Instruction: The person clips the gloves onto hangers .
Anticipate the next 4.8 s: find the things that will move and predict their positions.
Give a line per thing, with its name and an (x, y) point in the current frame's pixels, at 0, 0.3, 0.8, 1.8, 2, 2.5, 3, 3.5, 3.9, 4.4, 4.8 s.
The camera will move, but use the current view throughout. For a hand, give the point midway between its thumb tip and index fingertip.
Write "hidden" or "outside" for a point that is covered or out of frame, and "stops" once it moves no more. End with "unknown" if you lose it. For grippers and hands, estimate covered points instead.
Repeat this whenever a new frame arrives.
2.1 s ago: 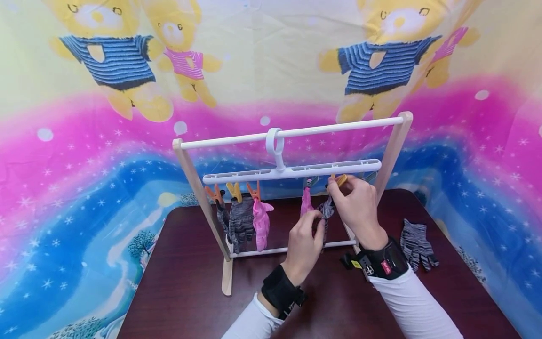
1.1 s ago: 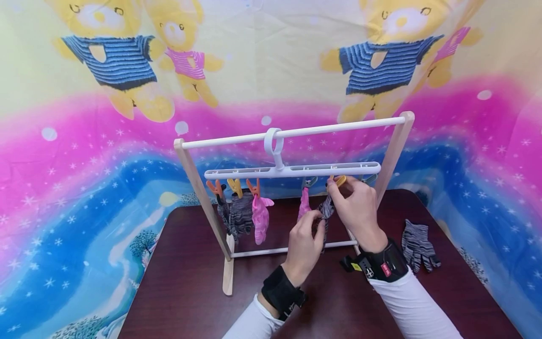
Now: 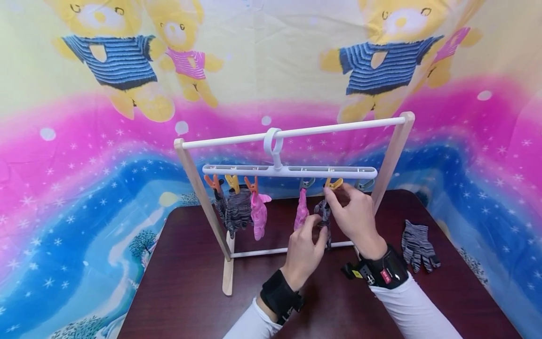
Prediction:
left hand: (328, 224) (328, 225) (327, 231) (321, 243) (321, 246) (319, 253) (316, 259) (313, 261) (317, 263) (330, 265) (343, 268)
right hand: (330, 190) (330, 192) (333, 197) (343, 214) (343, 218) (342, 229) (344, 242) (346, 251) (354, 252) (371, 251) (385, 248)

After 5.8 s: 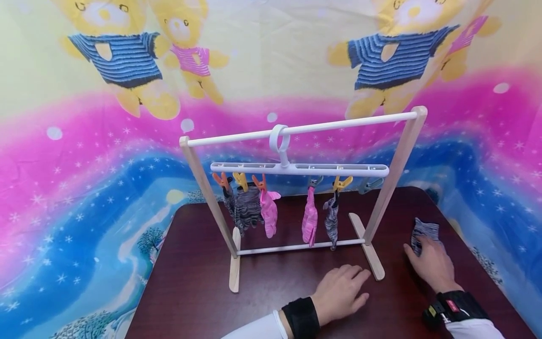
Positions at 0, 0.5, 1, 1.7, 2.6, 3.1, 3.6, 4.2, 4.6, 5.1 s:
gray striped knit glove: (429, 238) (429, 240) (418, 248) (413, 249) (414, 245) (413, 242) (410, 241) (408, 240) (404, 240) (392, 243)
left hand: (372, 284) (379, 300) (379, 299) (379, 285) (379, 263) (376, 256) (374, 247) (373, 234) (371, 223) (367, 211)
right hand: (416, 244) (418, 246) (422, 261) (419, 256) (418, 249) (415, 240) (414, 239) (412, 238) (409, 241) (396, 245)

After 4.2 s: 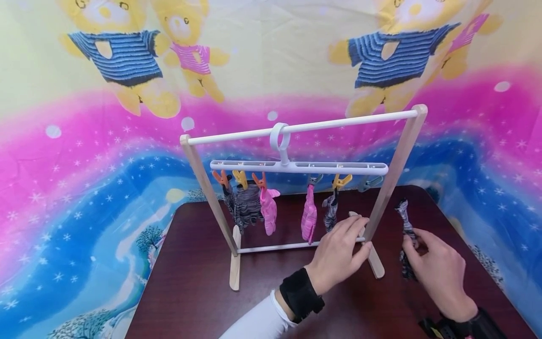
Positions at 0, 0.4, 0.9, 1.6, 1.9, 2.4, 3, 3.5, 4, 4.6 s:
gray striped knit glove: (408, 238) (403, 239) (391, 242) (384, 243) stops
left hand: (373, 233) (371, 222) (367, 209) (370, 196) (373, 191) (374, 182) (377, 178) (380, 177) (385, 190) (381, 194)
right hand: (412, 237) (409, 240) (396, 244) (388, 246) stops

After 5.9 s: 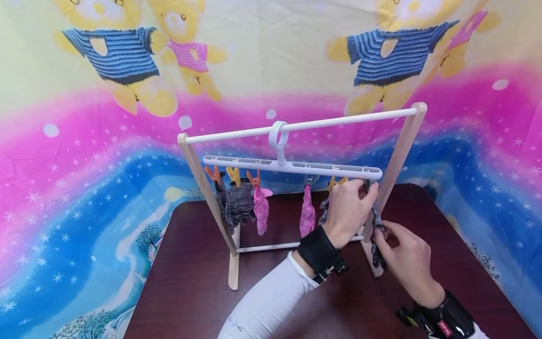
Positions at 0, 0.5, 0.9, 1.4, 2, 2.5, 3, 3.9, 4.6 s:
gray striped knit glove: (378, 230) (382, 226) (384, 225) (382, 226) (379, 224) (377, 221) stops
right hand: (383, 229) (387, 227) (389, 227) (388, 230) (384, 227) (383, 222) stops

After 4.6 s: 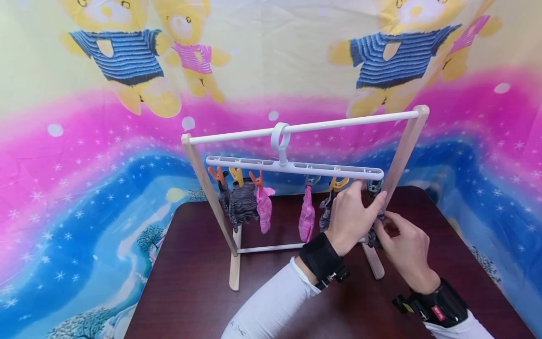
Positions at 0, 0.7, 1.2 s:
gray striped knit glove: (376, 218) (368, 209) (364, 209)
left hand: (381, 188) (374, 192) (369, 200)

